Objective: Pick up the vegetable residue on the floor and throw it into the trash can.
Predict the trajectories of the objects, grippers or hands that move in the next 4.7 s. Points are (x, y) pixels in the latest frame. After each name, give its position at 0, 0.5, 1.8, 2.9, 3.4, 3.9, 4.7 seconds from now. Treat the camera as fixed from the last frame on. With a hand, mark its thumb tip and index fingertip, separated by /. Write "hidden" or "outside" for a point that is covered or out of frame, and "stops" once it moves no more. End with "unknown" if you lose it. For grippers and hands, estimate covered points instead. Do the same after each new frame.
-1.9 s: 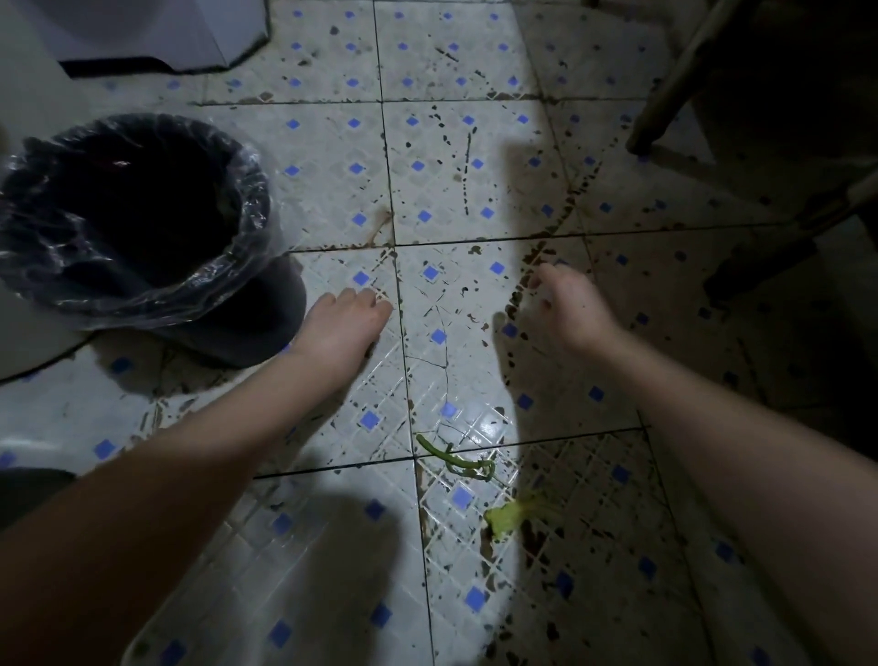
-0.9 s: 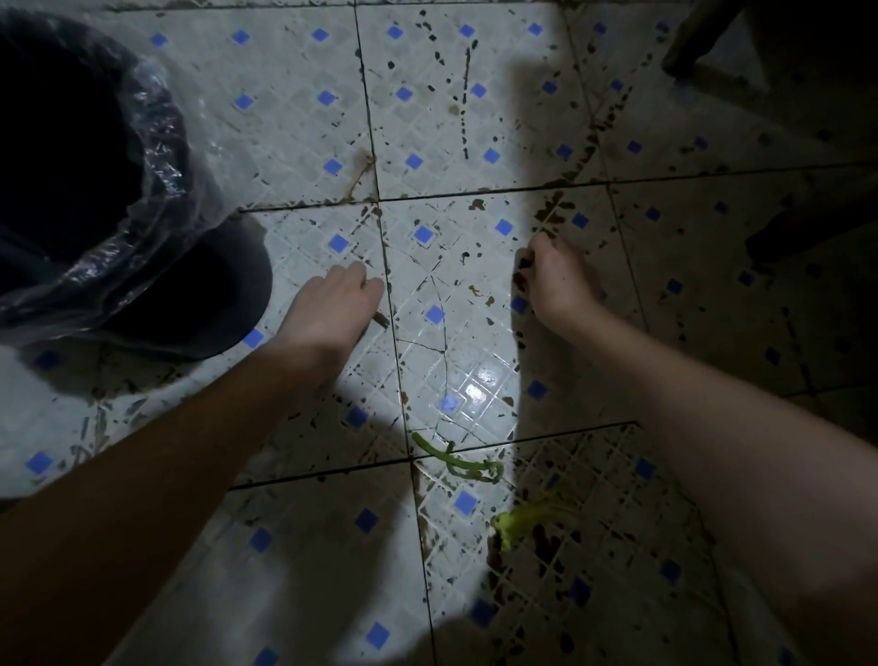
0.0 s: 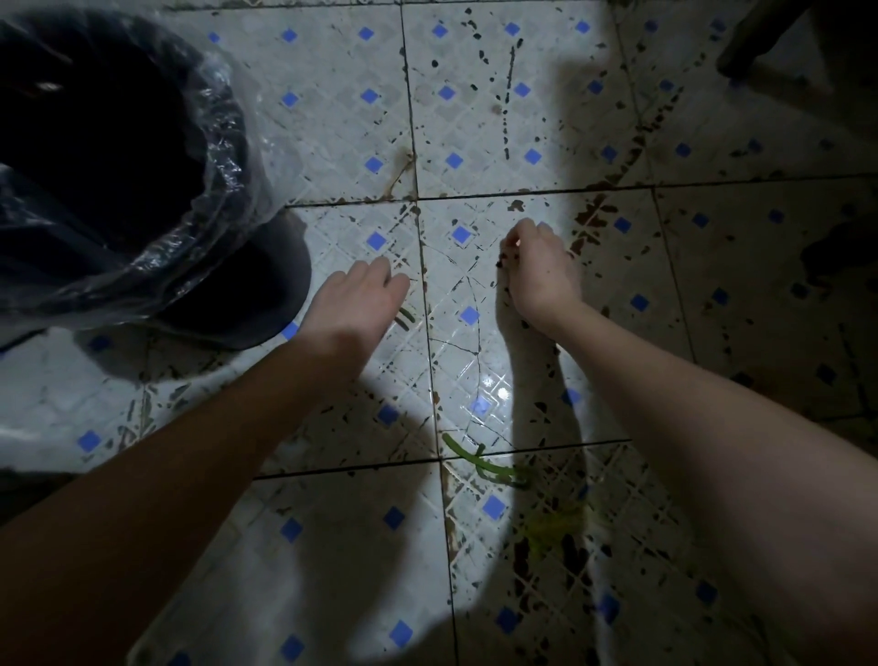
curved green vegetable stem: (484, 464) (484, 464) (519, 475) (497, 474) (488, 467) (496, 484) (505, 397)
yellow-green leaf scrap: (551, 527) (551, 527) (551, 527) (536, 520) (545, 474) (550, 481) (604, 413)
left hand: (365, 317)/(394, 288) (368, 315)/(396, 290) (478, 472)/(501, 470) (460, 478)/(483, 475) (466, 463)/(487, 450) (450, 472)/(479, 468) (447, 401)/(477, 403)
right hand: (520, 256)/(507, 243) (514, 261)/(505, 262) (589, 542)/(582, 539) (581, 525)/(554, 527) (586, 487)/(559, 462) (599, 503)/(575, 479) (624, 409)/(616, 413)

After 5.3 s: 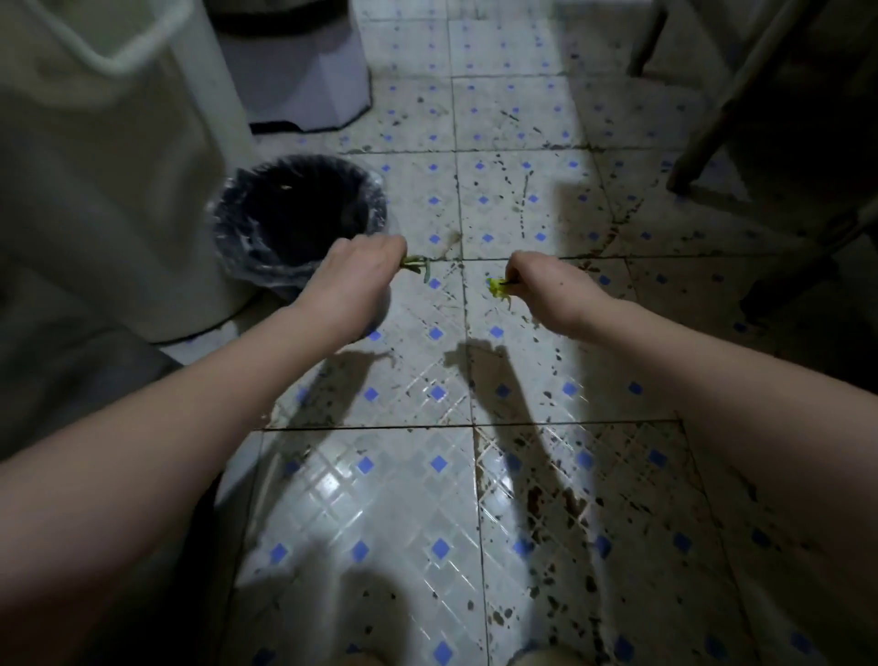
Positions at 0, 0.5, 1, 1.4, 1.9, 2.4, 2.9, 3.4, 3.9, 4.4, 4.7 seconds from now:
curved green vegetable stem: (416, 264) (324, 241) hidden hidden hidden hidden hidden hidden hidden hidden hidden
yellow-green leaf scrap: (498, 287) (396, 225) (336, 223) hidden hidden hidden hidden outside stops
left hand: (373, 265)/(391, 257) (272, 250)/(302, 223) (255, 254)/(277, 206) (234, 254)/(254, 211) (298, 228)/(315, 192) (415, 227)/(439, 200) (412, 28)/(436, 15) unknown
right hand: (512, 281)/(513, 282) (406, 214)/(412, 216) (359, 205)/(339, 200) (340, 199)/(324, 183) (411, 203)/(404, 192) (522, 235)/(513, 222) (551, 63)/(536, 57) unknown

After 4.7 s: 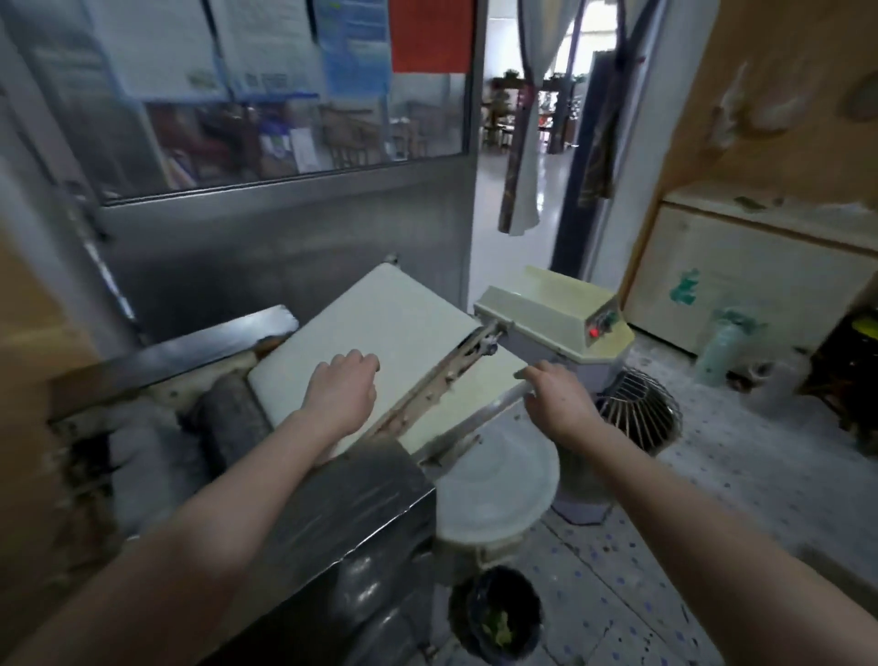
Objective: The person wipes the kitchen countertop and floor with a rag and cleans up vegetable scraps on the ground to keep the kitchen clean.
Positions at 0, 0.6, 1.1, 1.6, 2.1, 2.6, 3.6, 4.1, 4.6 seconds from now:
left hand: (366, 376)/(374, 363) outside outside unknown
right hand: (529, 390)/(515, 371) (231, 437)/(216, 424) outside outside unknown

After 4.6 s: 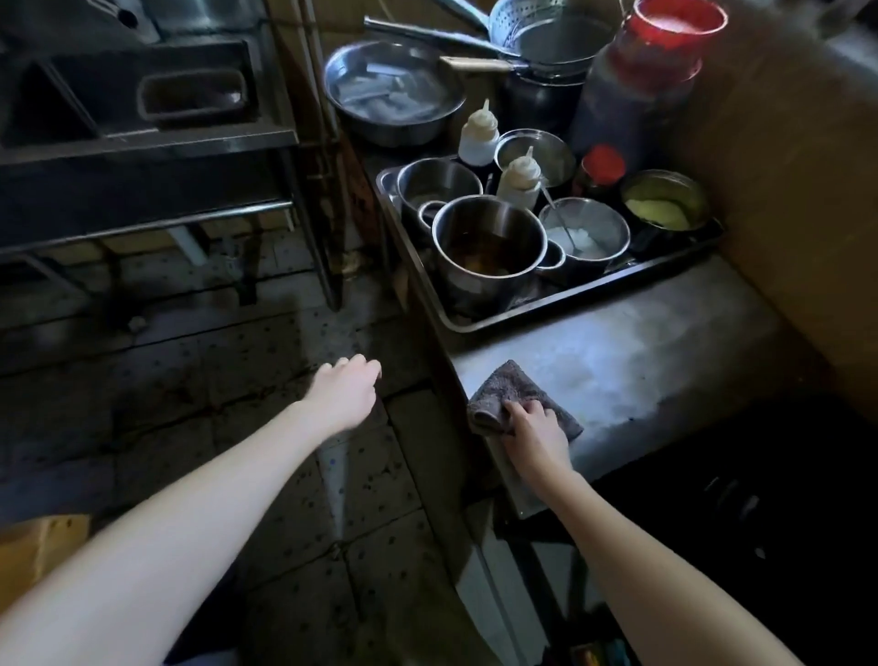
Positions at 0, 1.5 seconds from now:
gray cleaning cloth: (516, 400) (166, 166)
left hand: (368, 378)/(374, 369) (19, 181)/(38, 180)
right hand: (514, 432)/(508, 404) (183, 152)/(167, 145)

